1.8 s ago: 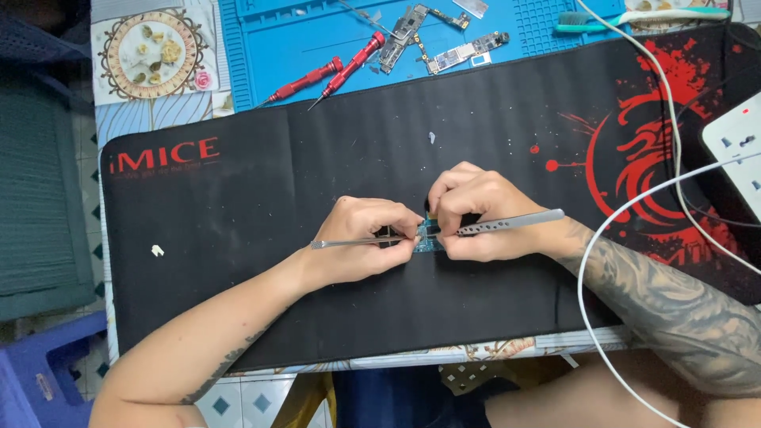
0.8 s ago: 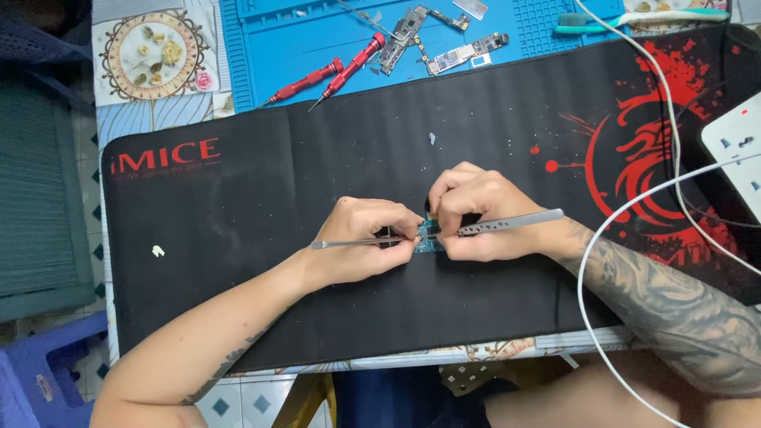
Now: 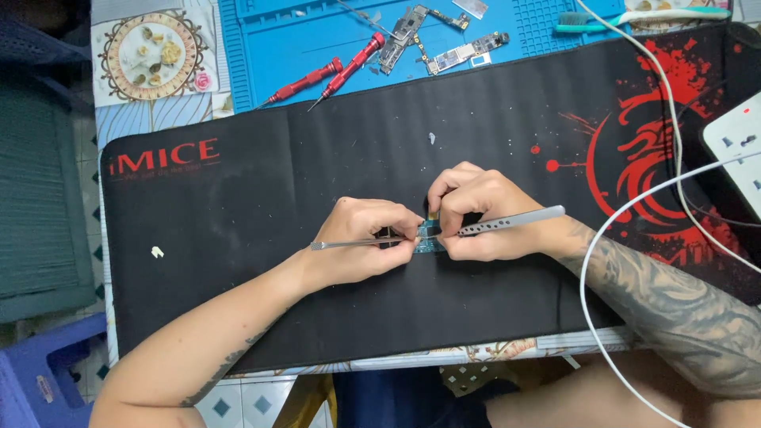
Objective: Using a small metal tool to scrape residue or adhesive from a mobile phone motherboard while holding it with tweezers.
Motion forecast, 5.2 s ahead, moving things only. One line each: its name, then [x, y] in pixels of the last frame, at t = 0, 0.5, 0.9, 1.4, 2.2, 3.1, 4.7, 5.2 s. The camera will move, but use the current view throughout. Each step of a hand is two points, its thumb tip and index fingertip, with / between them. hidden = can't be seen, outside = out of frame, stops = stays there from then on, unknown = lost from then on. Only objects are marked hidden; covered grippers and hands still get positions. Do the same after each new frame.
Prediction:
perforated metal scraping tool: [499, 224] [500, 219] [499, 225] [501, 217] [496, 204] [501, 224] hidden hidden
right hand: [441, 232]/[454, 242] [441, 231]/[454, 240] [441, 234]/[454, 242] [442, 225]/[453, 234] [439, 198]/[442, 195] [441, 229]/[441, 226] [516, 276]/[490, 292] unknown

